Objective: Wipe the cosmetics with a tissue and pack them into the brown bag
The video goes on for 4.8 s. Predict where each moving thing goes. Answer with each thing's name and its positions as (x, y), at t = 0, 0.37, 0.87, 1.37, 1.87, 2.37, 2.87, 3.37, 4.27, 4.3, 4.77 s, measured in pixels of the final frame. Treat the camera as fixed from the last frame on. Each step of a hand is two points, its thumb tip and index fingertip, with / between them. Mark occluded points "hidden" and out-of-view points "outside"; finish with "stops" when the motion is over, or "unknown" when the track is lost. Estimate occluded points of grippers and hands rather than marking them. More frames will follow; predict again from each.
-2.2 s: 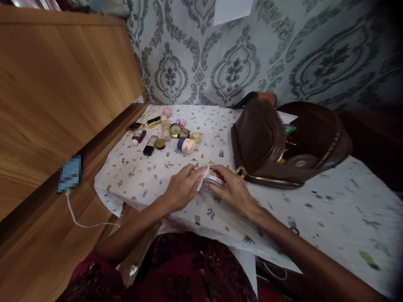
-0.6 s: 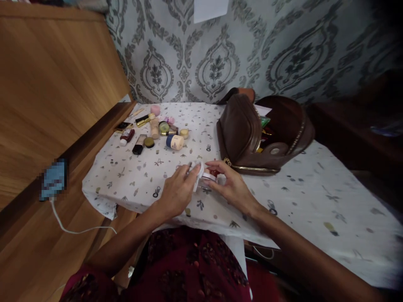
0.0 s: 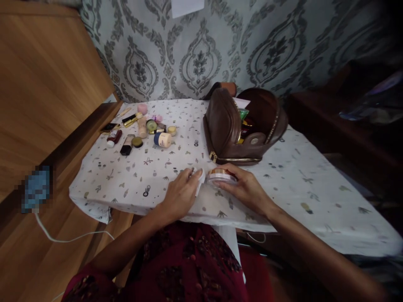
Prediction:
white tissue: (200, 180) (193, 173) (194, 175) (183, 168) (176, 163) (187, 176) (193, 185) (178, 168) (175, 168) (174, 167) (173, 172)
round pink compact: (221, 177) (208, 169) (202, 160) (197, 167) (192, 164) (196, 163) (191, 165) (191, 172) (187, 173) (187, 174) (186, 169)
left hand: (196, 183)/(202, 171) (191, 177)/(195, 161) (189, 185)/(196, 168) (178, 175)/(184, 159) (172, 167)/(178, 153) (186, 186)/(192, 177) (193, 184)/(198, 180) (176, 165)/(179, 165) (173, 167)/(177, 165) (172, 166)/(176, 164) (173, 171)/(177, 167)
right hand: (213, 181)/(213, 174) (208, 161)/(206, 159) (205, 151)/(199, 153) (198, 159)/(201, 156) (202, 157)/(197, 150) (209, 150)/(197, 151) (204, 157)/(190, 153) (202, 156)/(187, 156) (194, 159)/(183, 162) (193, 160)/(182, 161) (176, 181)/(187, 145)

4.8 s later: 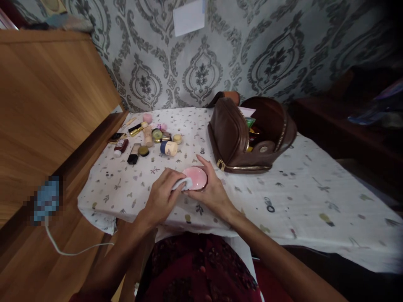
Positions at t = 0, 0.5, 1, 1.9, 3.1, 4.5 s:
white tissue: (184, 183) (175, 178) (171, 175) (183, 183) (170, 176) (188, 172)
round pink compact: (195, 179) (188, 183) (183, 179) (187, 175) (184, 177) (195, 162)
left hand: (183, 181)/(188, 178) (174, 176)/(176, 175) (171, 174)/(172, 173) (184, 182)/(190, 179) (171, 174)/(172, 176) (188, 170)/(192, 167)
right hand: (186, 192)/(196, 155) (182, 197)/(185, 170) (181, 192)/(177, 164) (183, 189)/(184, 170) (181, 191)/(181, 162) (201, 166)/(196, 154)

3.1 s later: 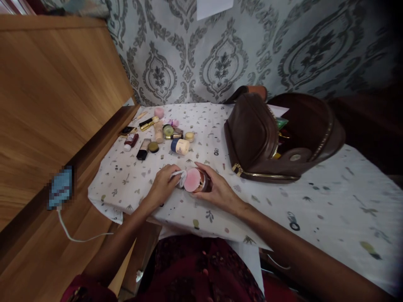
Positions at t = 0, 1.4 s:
white tissue: (180, 177) (202, 177)
round pink compact: (195, 180) (210, 166)
left hand: (181, 175)/(182, 177) (202, 175)/(206, 172)
right hand: (191, 195)/(193, 163) (218, 172)/(211, 157)

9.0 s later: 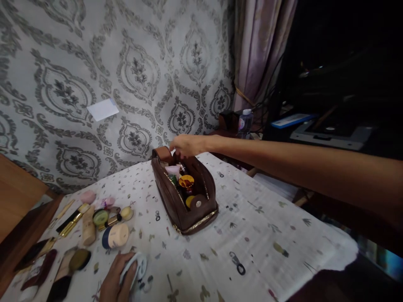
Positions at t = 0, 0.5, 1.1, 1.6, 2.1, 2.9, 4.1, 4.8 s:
white tissue: (136, 267) (124, 269) (65, 262) (32, 251) (52, 266) outside (139, 269) outside
square black and gold compact: (35, 253) (35, 253) (35, 253) hidden hidden (128, 284) (146, 269) (129, 278)
left hand: (134, 264)/(135, 257) (124, 264)/(129, 263) (60, 260)/(66, 256) (41, 244)/(26, 257) unknown

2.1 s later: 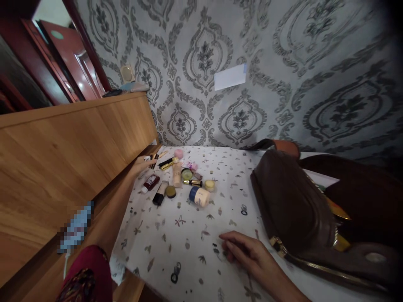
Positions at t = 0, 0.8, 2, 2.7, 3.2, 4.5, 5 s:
white tissue: (160, 185) (199, 245) (229, 245) (221, 270) (208, 227) (207, 262) (207, 251)
square black and gold compact: hidden (212, 244) (234, 251) (215, 242) (213, 245) (218, 258) (220, 260)
right hand: (224, 240)/(217, 240) (219, 271)/(217, 219) (219, 274)/(233, 210) (220, 274)/(225, 215) (220, 275)/(225, 215) (216, 282)/(211, 235) (220, 283)/(215, 231)

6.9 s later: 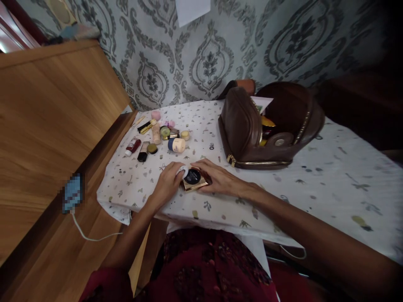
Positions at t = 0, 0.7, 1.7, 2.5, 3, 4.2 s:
white tissue: (184, 170) (169, 169) (165, 168) (176, 172) (152, 168) (163, 167)
square black and gold compact: (193, 178) (182, 175) (183, 173) (169, 164) (169, 169) (177, 166)
left hand: (184, 171)/(188, 169) (170, 168)/(174, 166) (166, 168)/(169, 163) (172, 175)/(180, 168) (153, 169)/(156, 163) (160, 169)/(166, 161)
right hand: (199, 190)/(189, 165) (187, 184)/(180, 173) (183, 186)/(178, 172) (183, 176)/(179, 173) (174, 173)/(167, 170) (178, 171)/(175, 158)

